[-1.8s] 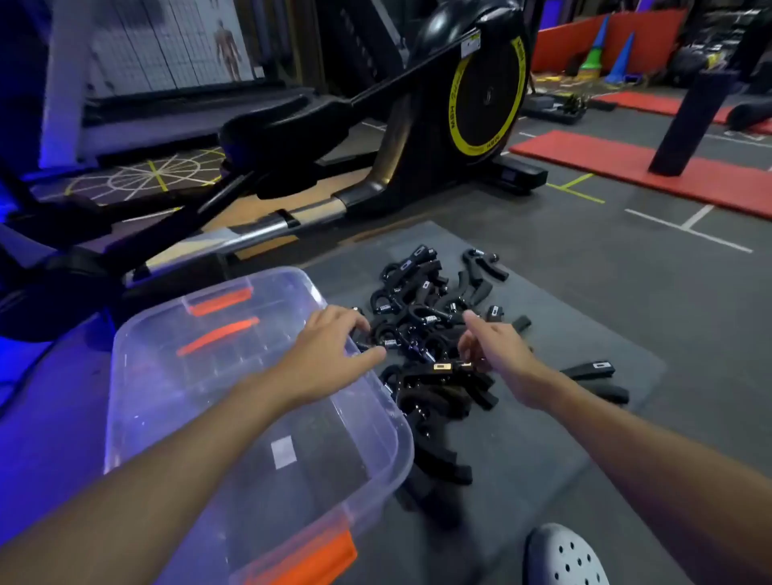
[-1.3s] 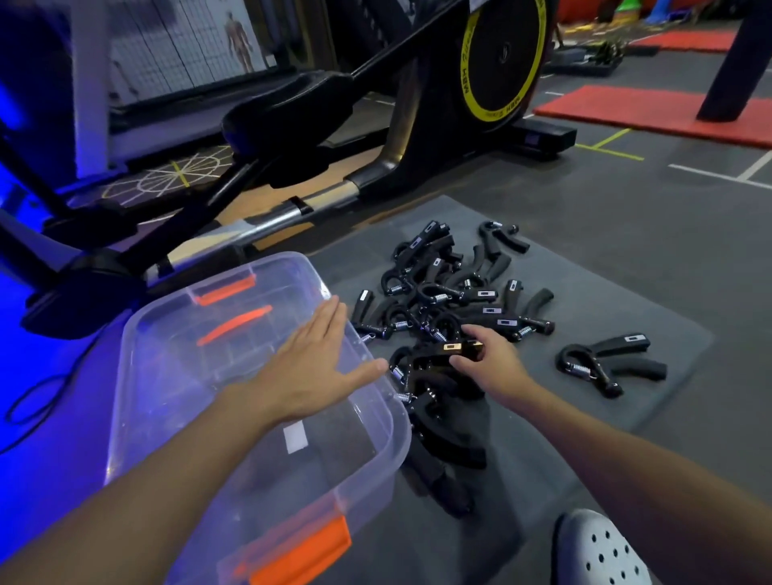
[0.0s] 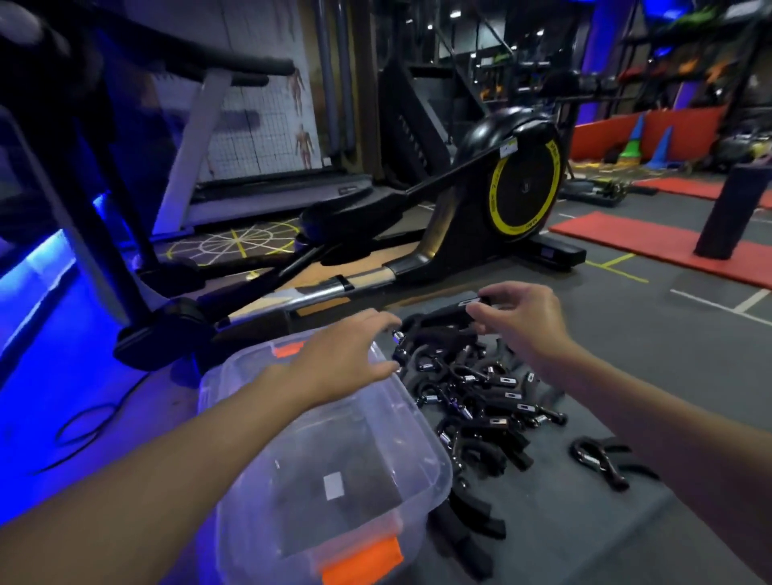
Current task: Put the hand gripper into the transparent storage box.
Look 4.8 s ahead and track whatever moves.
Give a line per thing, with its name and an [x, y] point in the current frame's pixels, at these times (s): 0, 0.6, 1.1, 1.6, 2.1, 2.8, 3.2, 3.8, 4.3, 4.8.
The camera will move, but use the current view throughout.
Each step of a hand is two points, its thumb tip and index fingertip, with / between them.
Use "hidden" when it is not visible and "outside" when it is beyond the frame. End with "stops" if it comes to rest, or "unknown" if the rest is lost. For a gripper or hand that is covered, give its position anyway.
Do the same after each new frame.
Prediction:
black hand gripper: [437, 328] [309, 331] [279, 357] [277, 386] [289, 411] [297, 415] stops
left hand: [400, 365]/[403, 321] [276, 352]/[280, 335] [260, 358]/[259, 359] [253, 378]/[264, 371] [231, 440]/[232, 377] stops
right hand: [469, 306]/[476, 297] [365, 313]/[363, 313] [315, 342]/[303, 320] [311, 371]/[300, 360] [314, 400]/[305, 393] [318, 407]/[317, 389] [315, 404]/[317, 387] [311, 405]/[322, 388] [310, 407]/[320, 389] [314, 393]/[323, 379]

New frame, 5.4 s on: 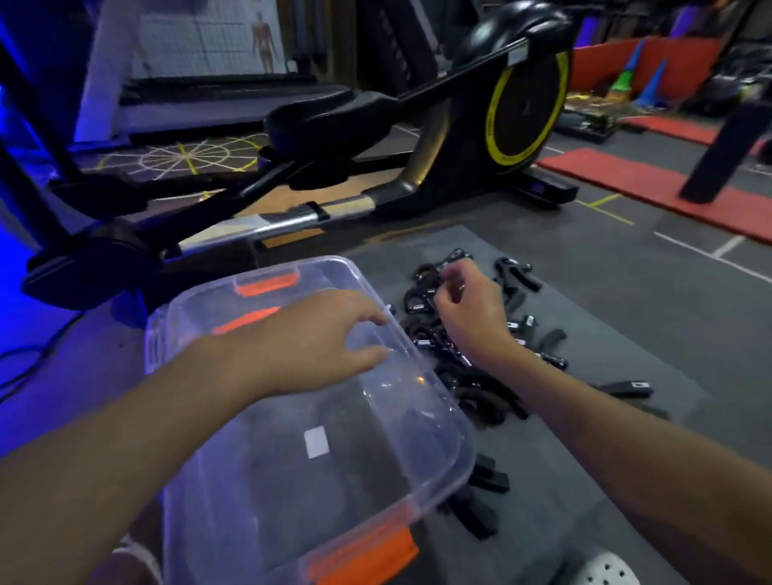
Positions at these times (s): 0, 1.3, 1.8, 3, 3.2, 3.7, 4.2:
black hand gripper: [473, 388] [476, 385] [483, 358] [288, 247] [276, 254] [251, 284] [223, 318]
left hand: [387, 348]/[393, 317] [473, 415]/[445, 350] [448, 397]/[441, 358] [262, 293]/[276, 261] [262, 281]/[274, 258] [257, 278]/[258, 259] [228, 300]/[230, 275]
right hand: [444, 289]/[439, 281] [486, 416]/[510, 360] [484, 381]/[504, 334] [336, 276]/[350, 231] [338, 254]/[356, 226] [335, 278]/[319, 249] [307, 302]/[290, 279]

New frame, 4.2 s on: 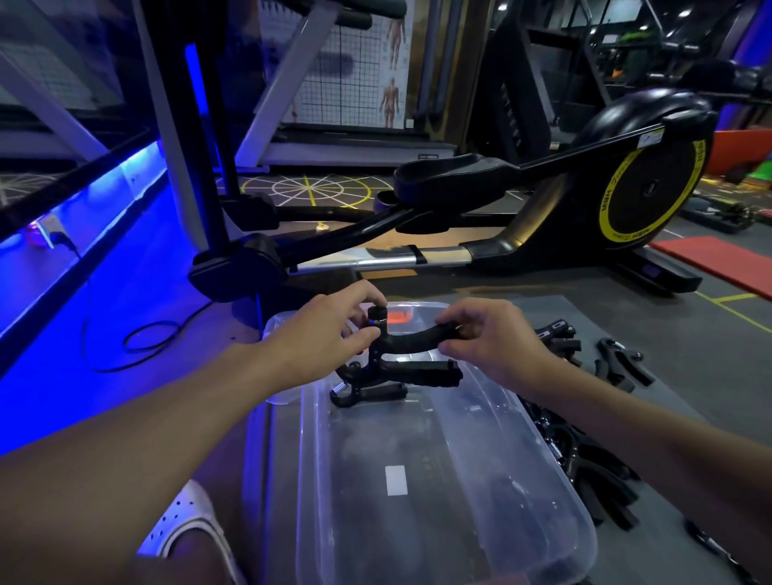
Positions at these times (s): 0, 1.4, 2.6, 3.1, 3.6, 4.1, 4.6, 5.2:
black hand gripper: [404, 351] [369, 393] [366, 394] [366, 394] stops
black hand gripper: hidden hidden hidden hidden hidden hidden [625, 468] [623, 448]
left hand: [380, 331]/[388, 310] [326, 412]/[326, 341] [328, 413]/[327, 341] [329, 412]/[327, 341] [328, 410]/[326, 341] [403, 364]/[403, 333] [571, 451]/[543, 387] [580, 467]/[548, 397]
right hand: [442, 347]/[436, 324] [399, 392]/[398, 372] [383, 389]/[396, 369] [383, 388]/[401, 365] [385, 389]/[404, 366] [447, 333]/[447, 318] [597, 417]/[600, 410] [622, 463]/[628, 432]

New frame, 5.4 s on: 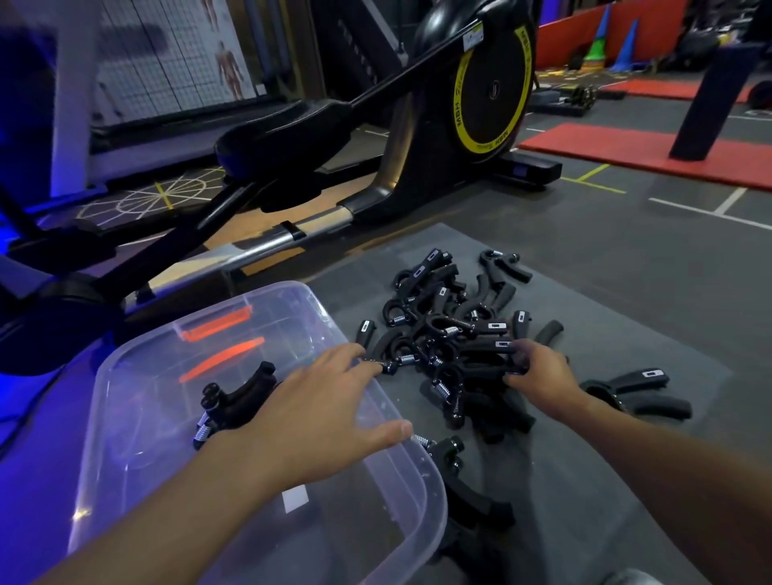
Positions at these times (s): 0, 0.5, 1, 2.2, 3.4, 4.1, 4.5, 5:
black hand gripper: [473, 378] [468, 385] [451, 337] [60, 330] [41, 403] [156, 435] [199, 435] [219, 432]
left hand: [418, 423]/[390, 351] [412, 424]/[390, 354] [370, 394]/[363, 338] [155, 346]/[162, 301] [115, 362]/[120, 343] [121, 412]/[143, 387] [123, 458]/[144, 407] [118, 471]/[139, 396]
right hand: [508, 380]/[507, 352] [492, 381]/[487, 363] [476, 325]/[478, 309] [265, 270]/[270, 268] [206, 323]/[172, 314] [244, 381]/[223, 381] [264, 401]/[244, 396] [270, 417]/[263, 390]

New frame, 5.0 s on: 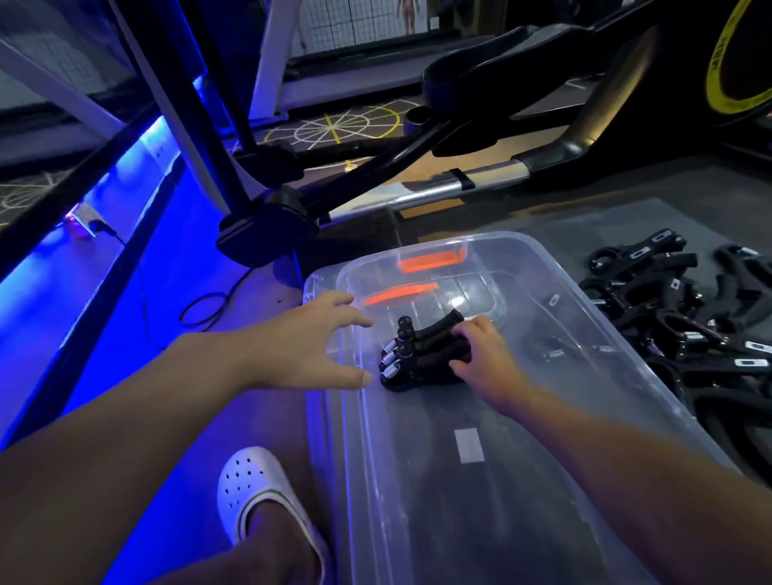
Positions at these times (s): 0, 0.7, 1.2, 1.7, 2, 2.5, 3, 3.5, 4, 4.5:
black hand gripper: [727, 563] [727, 563] [727, 563] [727, 563] [727, 563] [727, 563] [727, 563] [708, 535] [720, 518] outside
left hand: [372, 377]/[383, 313] [365, 386]/[362, 300] [363, 389]/[359, 299] [364, 392]/[358, 300] [363, 389]/[357, 299] [461, 330]/[463, 283] [760, 473]/[720, 378] outside/[753, 428] outside/[759, 429] [751, 491]/[741, 410]
right hand: [457, 365]/[452, 337] [447, 358]/[454, 334] [443, 359]/[456, 335] [443, 357]/[450, 333] [443, 357]/[450, 331] [508, 290]/[509, 265] [704, 374]/[701, 356] [692, 556]/[685, 470] [731, 517]/[726, 490] outside

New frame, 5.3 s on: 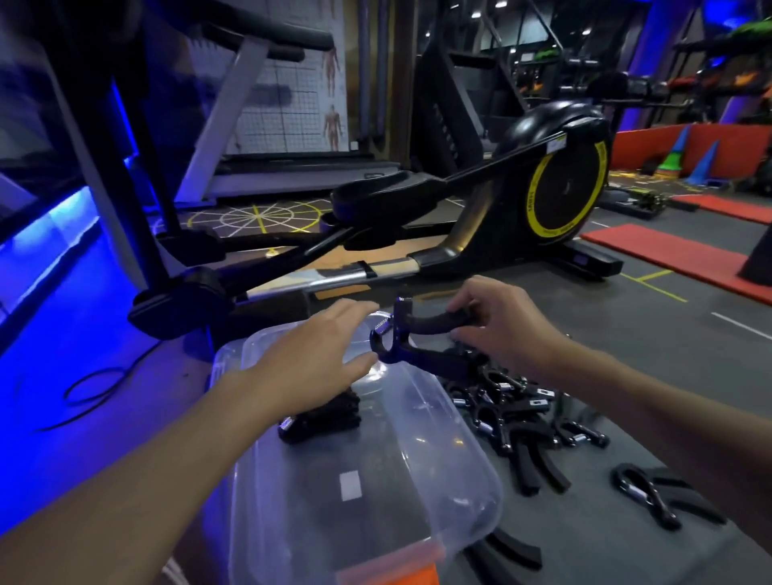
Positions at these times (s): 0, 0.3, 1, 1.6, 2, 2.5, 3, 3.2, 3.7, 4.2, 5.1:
black hand gripper: [422, 340] [356, 355] [290, 367] [293, 389] [311, 410] [299, 420] stops
left hand: [378, 352]/[383, 300] [347, 339]/[349, 290] [304, 363]/[295, 348] [274, 388]/[287, 366] [252, 424]/[257, 377] stops
right hand: [453, 333]/[451, 317] [394, 347]/[384, 332] [350, 349]/[340, 338] [359, 365]/[348, 356] [364, 403]/[353, 395] [346, 416]/[337, 405] [345, 420]/[348, 405] [343, 421]/[350, 408] [336, 423]/[346, 406] [336, 420]/[346, 403] [335, 420]/[353, 406]

